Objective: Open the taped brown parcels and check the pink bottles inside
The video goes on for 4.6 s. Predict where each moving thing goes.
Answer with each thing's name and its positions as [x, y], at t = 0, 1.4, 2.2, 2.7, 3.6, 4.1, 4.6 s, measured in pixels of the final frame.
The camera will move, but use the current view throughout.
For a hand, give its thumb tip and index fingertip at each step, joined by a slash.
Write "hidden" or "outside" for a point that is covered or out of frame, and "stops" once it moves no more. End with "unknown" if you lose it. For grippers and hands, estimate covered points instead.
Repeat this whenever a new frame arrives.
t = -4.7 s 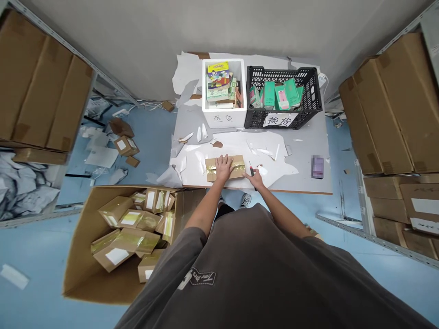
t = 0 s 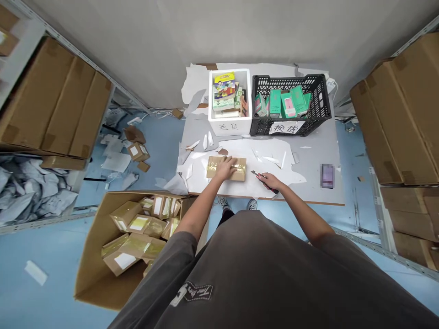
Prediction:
taped brown cardboard parcel: [226, 168] [228, 169] [227, 170] [226, 172] [226, 171] [223, 170] [205, 167]
knife with red and black handle: [261, 177] [254, 170] [249, 171] [287, 161] [281, 176] stops
left hand: [236, 170]/[236, 159] [238, 172]/[237, 162] [236, 171]/[235, 164] [234, 169]/[234, 165] [232, 167]/[231, 164] [226, 168]/[226, 163] [193, 170]/[190, 159]
right hand: [256, 176]/[261, 181] [253, 173]/[256, 171] [249, 178]/[252, 172] [276, 169]/[281, 167] [284, 171]/[284, 173] [236, 169]/[245, 166] [210, 153]/[221, 145]

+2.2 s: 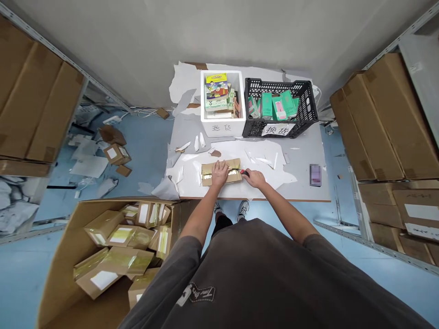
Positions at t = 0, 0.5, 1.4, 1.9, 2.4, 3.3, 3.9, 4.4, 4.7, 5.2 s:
taped brown cardboard parcel: [222, 172] [220, 174] [219, 173] [217, 172] [200, 169] stops
knife with red and black handle: [244, 173] [281, 161] [274, 176] stops
left hand: [231, 173]/[229, 165] [229, 171]/[228, 166] [227, 169]/[225, 166] [220, 170]/[220, 165] [185, 173]/[181, 161] [202, 187]/[198, 190] [205, 194]/[204, 192] [204, 193]/[203, 181] [204, 193]/[200, 177] [206, 192]/[195, 177]
right hand: [245, 179]/[247, 174] [270, 169]/[274, 168] [277, 172]/[276, 174] [231, 170]/[239, 168] [203, 155]/[214, 147] [219, 174]/[221, 162] [202, 175]/[194, 163] [198, 165]/[195, 149] [198, 177]/[200, 167] [197, 177]/[208, 165]

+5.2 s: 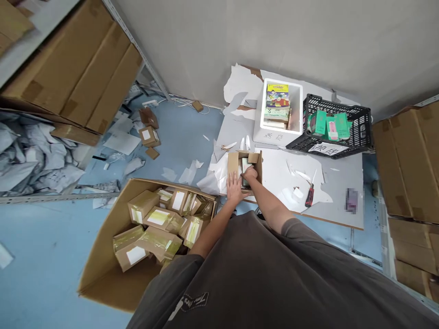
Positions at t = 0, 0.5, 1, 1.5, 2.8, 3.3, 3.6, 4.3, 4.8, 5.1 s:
green and white product box: [246, 168] [253, 167] [293, 168] [294, 181] [293, 182] [292, 182] [288, 183] [286, 181] [290, 182] [301, 190]
pink bottle: hidden hidden hidden hidden hidden [282, 180] [282, 180] [284, 179] [312, 174] [320, 168]
left hand: [250, 192]/[241, 176] [249, 189]/[235, 169] [247, 188]/[238, 171] [285, 185]/[289, 175] [281, 179]/[286, 172] [279, 189]/[283, 173] [281, 188]/[282, 174] [284, 187]/[284, 176] [293, 191]/[285, 170] [313, 183]/[311, 158]
right hand: [240, 175]/[251, 166] [249, 173]/[258, 163] [282, 177]/[288, 166] [281, 187]/[281, 174] [283, 185]/[283, 173] [290, 183]/[289, 176] [292, 182]/[287, 179] [284, 185]/[285, 179] [320, 172]/[325, 166] [336, 162]/[340, 159]

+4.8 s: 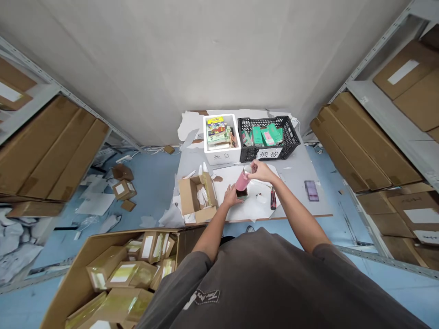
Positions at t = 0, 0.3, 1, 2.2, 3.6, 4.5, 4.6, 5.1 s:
green and white product box: [241, 193] [242, 197] hidden hidden [236, 180] [235, 194] [235, 195] [231, 191]
pink bottle: [243, 181] [247, 174] [255, 171] [258, 166] [253, 168] [240, 182] [238, 182] [234, 186]
left hand: [247, 201]/[238, 184] [251, 188]/[240, 168] [263, 184]/[247, 166] [266, 184]/[248, 163] [235, 177]/[239, 168] [235, 198]/[238, 194] [234, 198]/[236, 195] [229, 195]/[228, 183]
right hand: [246, 177]/[251, 170] [249, 166]/[255, 162] [254, 178]/[255, 160] [258, 177]/[260, 156] [251, 168]/[257, 155] [239, 183]/[242, 169] [238, 184]/[241, 169] [233, 193]/[233, 180]

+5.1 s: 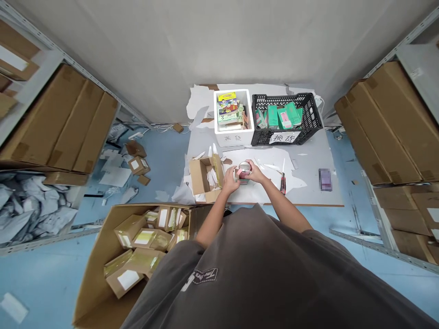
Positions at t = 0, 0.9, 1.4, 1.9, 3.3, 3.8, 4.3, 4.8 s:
green and white product box: [241, 175] [243, 174] [243, 175] [242, 175] [244, 174] [263, 135] [263, 111] [266, 114]
left hand: [238, 179]/[238, 167] [243, 179]/[244, 168] [245, 177]/[242, 172] [241, 175]/[240, 170] [245, 178]/[237, 170] [260, 143]/[254, 130] [259, 99]/[251, 93] [231, 123]/[221, 112]
right hand: [243, 177]/[244, 163] [247, 181]/[245, 169] [247, 180]/[249, 172] [247, 184]/[244, 176] [243, 178]/[246, 170] [259, 143]/[265, 135] [276, 97]/[279, 95] [256, 115]/[259, 101]

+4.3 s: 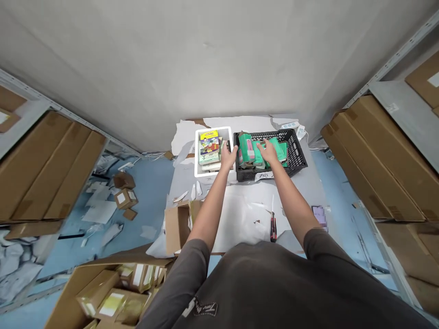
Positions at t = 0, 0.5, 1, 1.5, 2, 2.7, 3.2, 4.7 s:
taped brown cardboard parcel: [182, 226] [182, 226] [188, 232] [197, 228] [246, 230] outside hidden hidden
left hand: [238, 145]/[230, 137] [206, 176]/[196, 164] [188, 242]/[186, 226] [192, 255]/[197, 253] [240, 260]/[245, 256] outside [298, 290]/[302, 272] outside
right hand: [255, 142]/[260, 137] [232, 167]/[235, 151] [188, 233]/[185, 217] [208, 255]/[205, 239] [256, 268]/[256, 254] outside [346, 293]/[358, 273] outside/[125, 328]

